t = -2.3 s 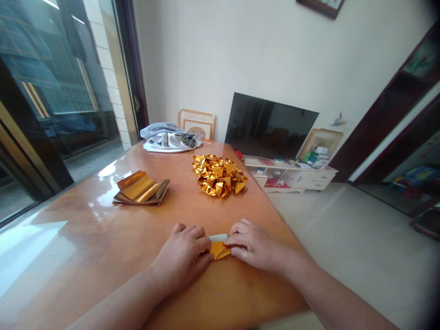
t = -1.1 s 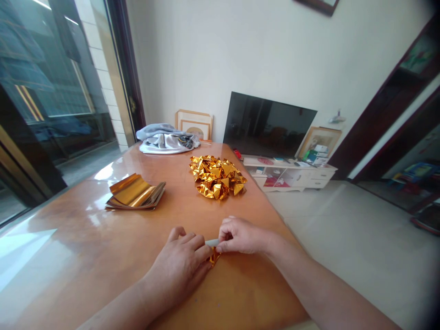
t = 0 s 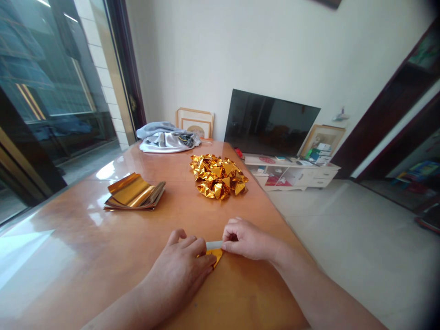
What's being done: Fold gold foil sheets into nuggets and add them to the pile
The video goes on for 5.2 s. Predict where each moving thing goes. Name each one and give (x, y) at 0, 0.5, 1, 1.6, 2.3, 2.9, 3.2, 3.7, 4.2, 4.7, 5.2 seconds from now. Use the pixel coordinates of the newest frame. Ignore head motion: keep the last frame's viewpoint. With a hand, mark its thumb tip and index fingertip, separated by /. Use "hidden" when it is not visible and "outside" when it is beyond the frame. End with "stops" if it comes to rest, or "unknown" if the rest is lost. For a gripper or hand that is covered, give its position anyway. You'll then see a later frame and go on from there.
right hand: (224, 248)/(228, 246) (225, 248)/(229, 245) (226, 247)/(229, 243) (232, 240)/(229, 240) (229, 249)/(230, 251) (225, 259)/(226, 263) (222, 262)/(225, 268) (228, 251)/(231, 255) (219, 255)/(219, 242) (221, 269)/(218, 273) (225, 254)/(221, 250)

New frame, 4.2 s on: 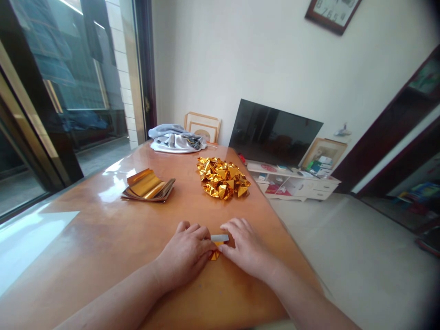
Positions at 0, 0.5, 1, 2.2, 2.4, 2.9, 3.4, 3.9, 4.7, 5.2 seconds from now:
folded gold foil sheet: (218, 246) (216, 247) (216, 247) (213, 250) (214, 250) (212, 250) (212, 251) (222, 270) hidden hidden
left hand: (213, 252)/(214, 255) (212, 251)/(213, 253) (210, 248)/(214, 251) (206, 247)/(203, 248) (206, 245)/(203, 247) (205, 246)/(203, 245) (206, 247)/(204, 247) (219, 269)/(215, 266) unknown
right hand: (222, 247)/(222, 235) (223, 258)/(220, 262) (227, 245)/(224, 242) (225, 246)/(226, 251) (224, 243)/(226, 249) (225, 243)/(226, 244) (227, 246)/(226, 247) (237, 267)/(233, 273) unknown

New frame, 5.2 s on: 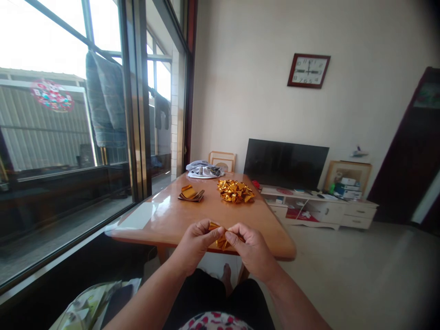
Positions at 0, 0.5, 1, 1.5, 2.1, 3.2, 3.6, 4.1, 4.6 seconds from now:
folded gold foil sheet: (221, 238) (220, 239) (220, 242) (220, 240) (222, 241) (232, 244) (234, 250) (238, 257) (239, 254)
left hand: (225, 232)/(224, 235) (217, 230)/(219, 237) (223, 233)/(224, 231) (222, 232)/(222, 235) (222, 232)/(223, 240) (221, 229)/(225, 238) (231, 236)/(227, 248) (235, 241)/(230, 248) (230, 231)/(230, 244)
right hand: (228, 234)/(228, 242) (227, 237)/(228, 245) (226, 238)/(228, 246) (229, 237)/(228, 244) (235, 239)/(233, 249) (247, 242)/(246, 254) (246, 240)/(240, 237) (236, 245)/(237, 252) (239, 244)/(240, 250)

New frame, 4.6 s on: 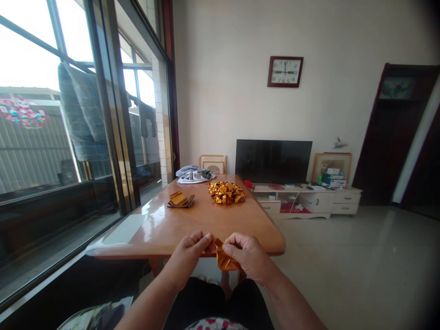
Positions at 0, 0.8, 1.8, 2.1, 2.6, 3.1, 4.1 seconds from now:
folded gold foil sheet: (224, 256) (217, 244) (216, 244) (216, 246) (217, 250) (219, 255) (218, 257)
left hand: (214, 235)/(215, 247) (215, 238)/(215, 239) (218, 236)/(217, 240) (218, 237)/(216, 244) (219, 238)/(215, 246) (221, 241)/(218, 245) (216, 237)/(214, 246)

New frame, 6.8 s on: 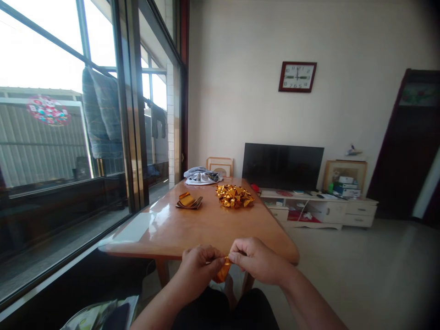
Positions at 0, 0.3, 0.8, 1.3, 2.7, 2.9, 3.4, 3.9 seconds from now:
folded gold foil sheet: (222, 269) (221, 257) (224, 248) (227, 248) (230, 251) (231, 252) (231, 258) (234, 260)
right hand: (232, 256)/(235, 264) (239, 233)/(238, 241) (233, 243)/(229, 240) (234, 242)/(232, 245) (234, 243)/(234, 246) (233, 244)/(233, 249) (235, 246)/(233, 245) (237, 245)/(236, 249)

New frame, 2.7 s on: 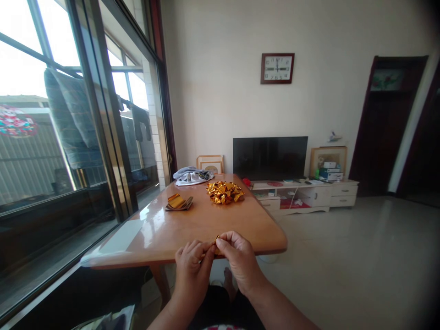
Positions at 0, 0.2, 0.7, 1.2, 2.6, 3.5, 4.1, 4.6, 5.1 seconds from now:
folded gold foil sheet: (217, 248) (217, 250) (217, 255) (220, 257) (226, 254) (223, 253) (221, 251) (218, 248) (219, 248)
left hand: (215, 250)/(217, 252) (216, 249)/(218, 254) (218, 248)/(220, 255) (221, 249)/(223, 256) (218, 259)/(221, 251) (214, 255)/(216, 258) (211, 253)/(212, 251) (211, 249)/(212, 251) (215, 255)/(217, 254)
right hand: (219, 240)/(220, 243) (219, 241)/(219, 246) (220, 243)/(219, 242) (222, 242)/(222, 245) (235, 235)/(236, 246) (234, 238)/(234, 249) (231, 245)/(230, 246) (227, 248)/(228, 244) (230, 250)/(228, 246)

